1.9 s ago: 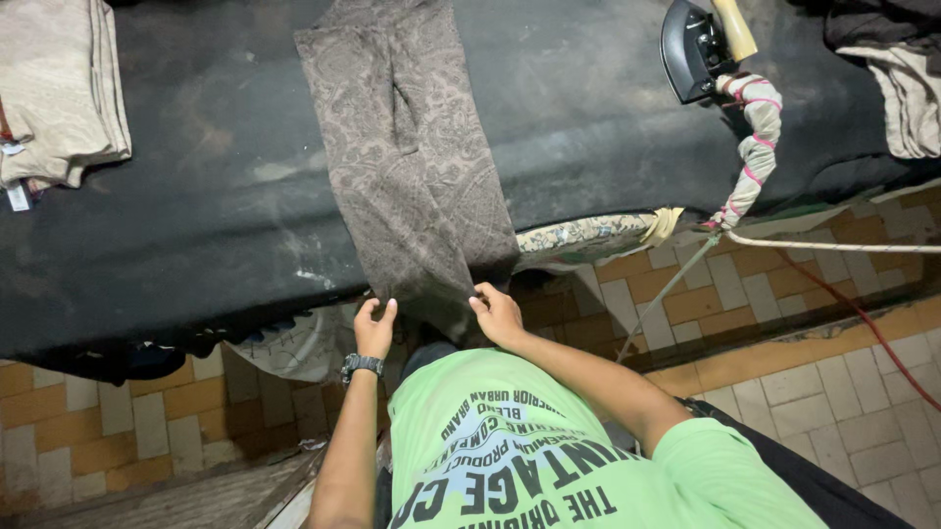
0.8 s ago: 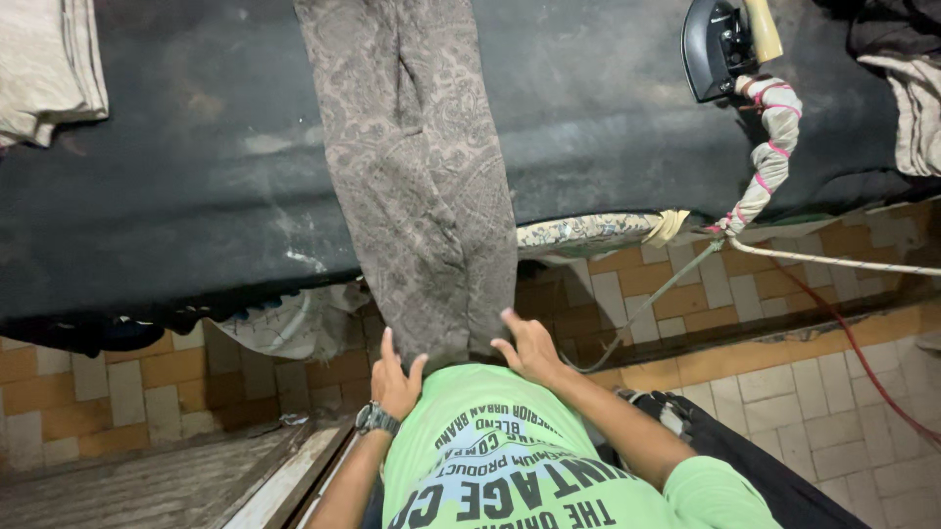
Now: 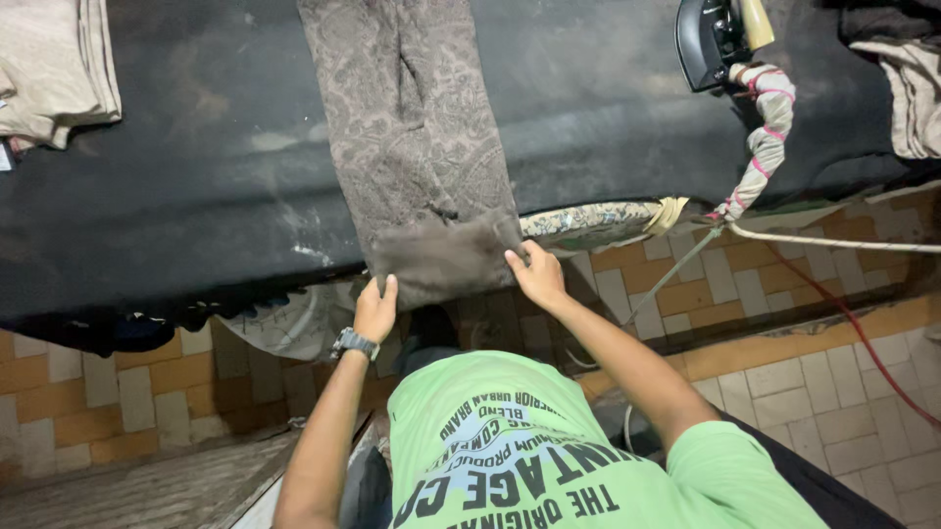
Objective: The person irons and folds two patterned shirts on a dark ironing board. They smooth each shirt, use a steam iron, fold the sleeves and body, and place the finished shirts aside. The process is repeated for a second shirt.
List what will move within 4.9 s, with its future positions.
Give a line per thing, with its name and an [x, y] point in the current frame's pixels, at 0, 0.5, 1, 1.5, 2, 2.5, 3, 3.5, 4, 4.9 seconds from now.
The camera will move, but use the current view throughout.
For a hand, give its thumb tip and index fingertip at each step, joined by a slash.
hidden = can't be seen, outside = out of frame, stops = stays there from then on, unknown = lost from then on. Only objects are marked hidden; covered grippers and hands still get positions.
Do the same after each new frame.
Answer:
brown paisley zip-neck shirt: [419, 147] [420, 138] [404, 86] [422, 103] [419, 87] [416, 73] [420, 107] [417, 106] [399, 112] [404, 109]
steam iron with wooden handle: [718, 37] [718, 37] [718, 37] [718, 37] [718, 37] [718, 37] [718, 37] [701, 36] [422, 38] [389, 122]
left hand: [391, 280]/[390, 281] [394, 286]/[385, 287] [329, 190]/[338, 148] [345, 61]/[348, 79] [349, 67]/[339, 79] [363, 144]/[366, 151] [365, 199]/[364, 199] [387, 190]/[375, 192] [376, 173]/[374, 185] [308, 188]/[307, 200]
right hand: [510, 261]/[519, 253] [521, 253]/[532, 249] [559, 155]/[544, 130] [484, 41]/[491, 50] [481, 41]/[498, 42] [499, 107]/[504, 95] [562, 108]/[572, 88] [714, 34]/[750, 20] [455, 26]/outside [431, 115]/[382, 112]

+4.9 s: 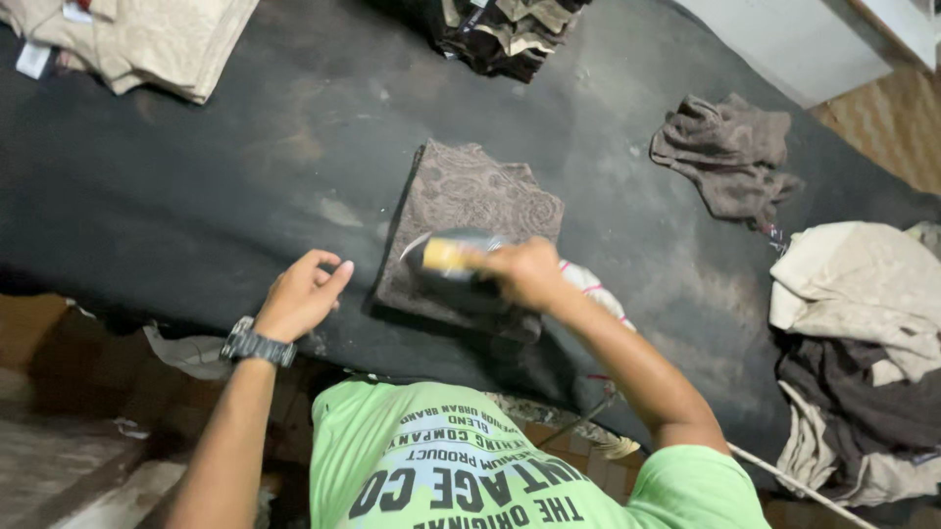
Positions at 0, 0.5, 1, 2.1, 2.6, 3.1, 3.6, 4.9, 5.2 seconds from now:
brown paisley zip-neck shirt: [470, 238] [470, 238] [470, 238] [494, 235] [458, 262] [452, 276] [459, 260] [465, 253] [469, 248]
steam iron with wooden handle: [463, 267] [500, 275] [608, 316] [640, 300] [640, 300] [640, 300] [640, 300] [640, 300] [639, 291]
left hand: [349, 273]/[336, 271] [378, 278]/[360, 260] [419, 251]/[403, 230] [388, 279]/[400, 261] [408, 189]/[395, 181] [416, 172]/[412, 177] [399, 241]/[376, 235] [388, 269]/[386, 267] [381, 278]/[350, 262]
right hand: [498, 275]/[463, 254] [539, 296]/[516, 247] [606, 334]/[633, 311] [545, 340]/[553, 320] [534, 242]/[543, 241] [545, 225]/[537, 238] [518, 279]/[527, 280] [511, 322]/[525, 306] [628, 308]/[662, 293]

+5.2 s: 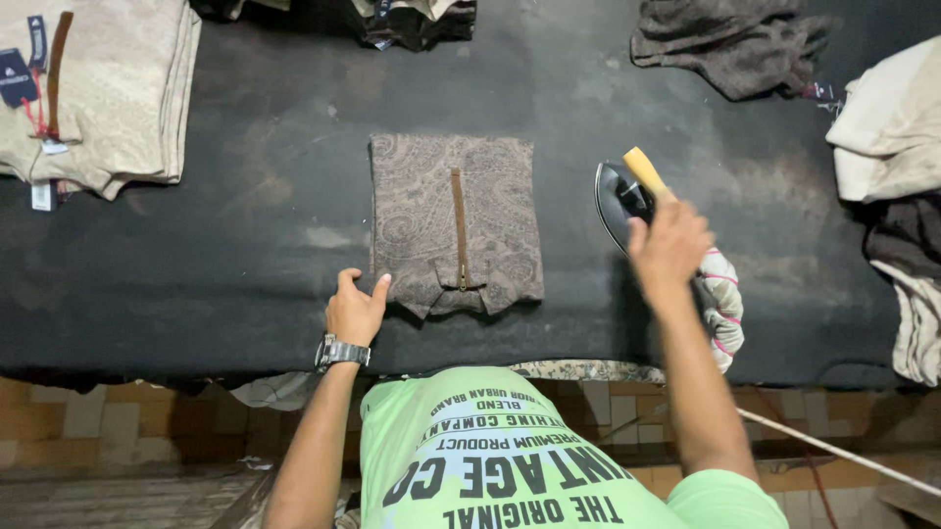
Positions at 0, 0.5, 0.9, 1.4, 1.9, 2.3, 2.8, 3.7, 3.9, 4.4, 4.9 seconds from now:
brown paisley zip-neck shirt: [456, 223] [456, 223] [456, 223] [456, 223] [456, 223] [456, 223] [456, 223] [302, 247] [90, 116] [84, 81] [81, 73]
steam iron with wooden handle: [632, 206] [536, 190] [407, 173] [435, 290] [517, 141] [497, 294] [613, 226] [632, 224] stops
left hand: [385, 281]/[355, 276] [387, 284]/[369, 286] [381, 294]/[368, 288] [348, 297]/[335, 296] [335, 321]/[320, 317] [347, 302]/[333, 296] [370, 286]/[354, 280] [155, 204]/[177, 215] outside outside outside
right hand: [631, 227]/[659, 200] [561, 194]/[561, 152] [417, 168]/[381, 127] [467, 292]/[416, 276] [530, 146]/[518, 92] [532, 299]/[495, 271] [615, 232]/[646, 203] [386, 167]/[393, 151] [222, 104]/[224, 88] [125, 150]/[132, 148] [169, 234]/[171, 224]

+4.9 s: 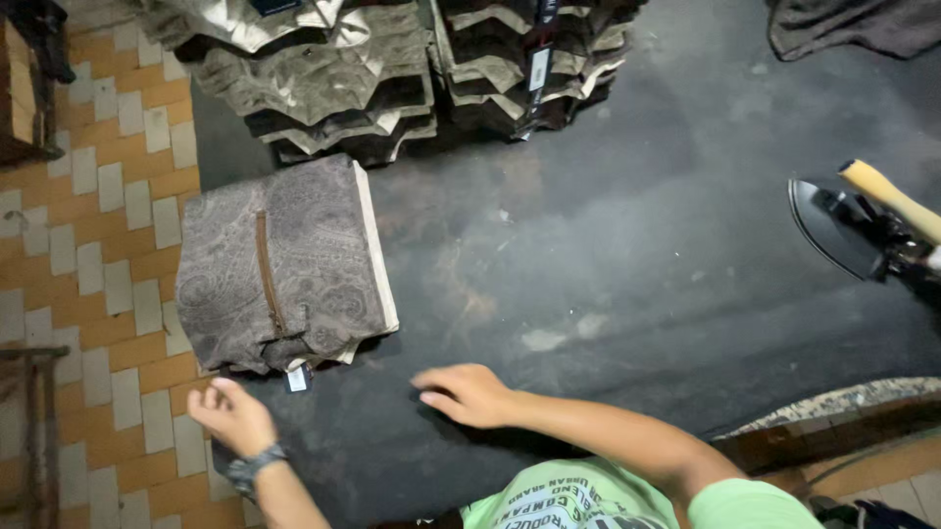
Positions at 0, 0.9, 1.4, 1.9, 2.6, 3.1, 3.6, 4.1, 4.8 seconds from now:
left hand: [221, 379]/[195, 386] [683, 442]/[678, 436] unknown
right hand: [426, 399]/[418, 385] [788, 389]/[790, 383] [803, 369]/[811, 352] [815, 377]/[820, 366] [817, 382]/[821, 366] [827, 380]/[829, 365] [837, 383]/[840, 366] stops

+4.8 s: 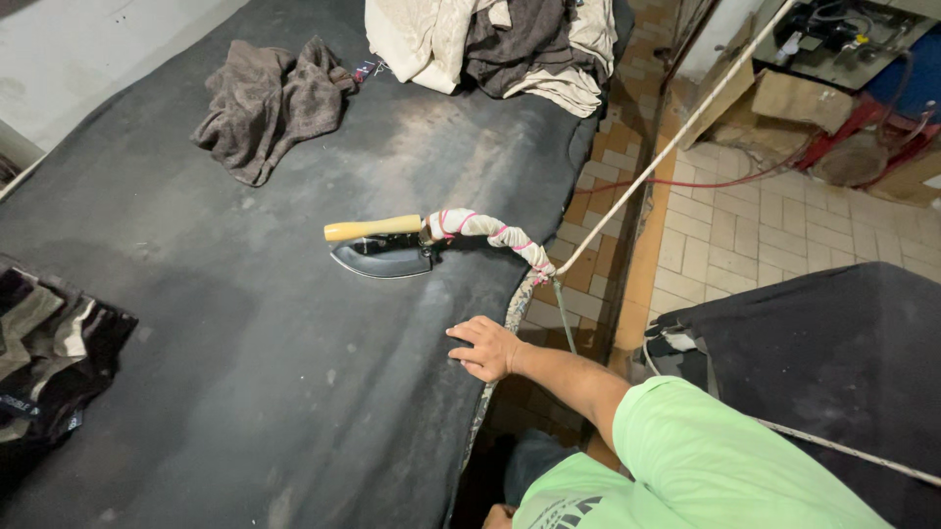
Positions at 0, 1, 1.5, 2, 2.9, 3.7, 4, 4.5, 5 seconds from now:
left hand: [533, 477]/[531, 496] [534, 500]/[523, 498] [533, 470]/[533, 484] [537, 483]/[528, 490] [527, 493]/[515, 489] [531, 510]/[517, 504] [526, 512]/[520, 505] [532, 502]/[521, 508] [522, 481]/[518, 481]

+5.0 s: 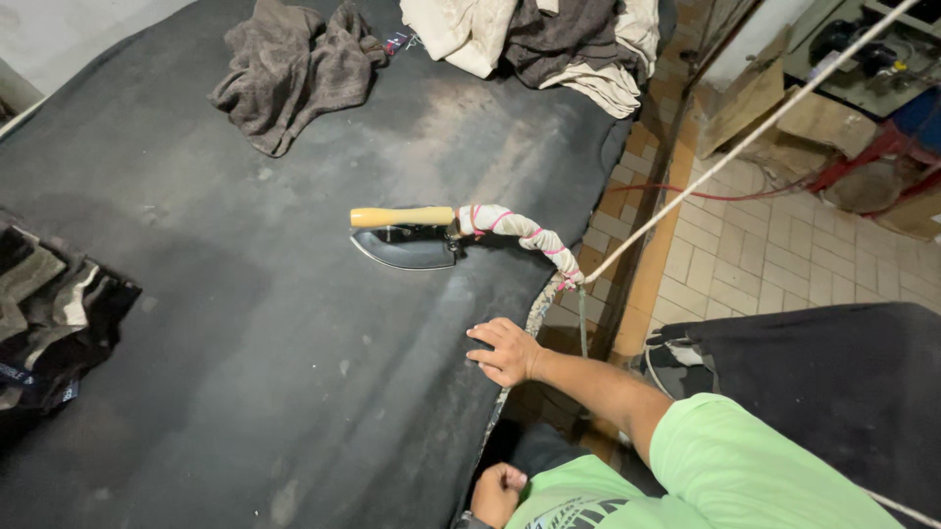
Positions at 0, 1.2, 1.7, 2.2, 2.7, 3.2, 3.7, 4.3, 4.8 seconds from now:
brown paisley shirt with tags: [297, 71] [326, 59] [249, 305] [365, 435] [155, 369] [236, 379] [244, 390] [314, 426] [349, 463]
left hand: [524, 474]/[521, 474] [371, 341]/[341, 330] [234, 465]/[254, 433] [206, 418]/[226, 376] outside/[130, 507] outside [172, 521]/[160, 520] outside outside
right hand: [486, 367]/[473, 356] [306, 147]/[290, 133] [383, 364]/[374, 357] [480, 319]/[484, 323] [467, 183]/[459, 184] [476, 396]/[477, 387] [447, 432]/[446, 425] [451, 350]/[446, 344] [535, 342]/[536, 342]

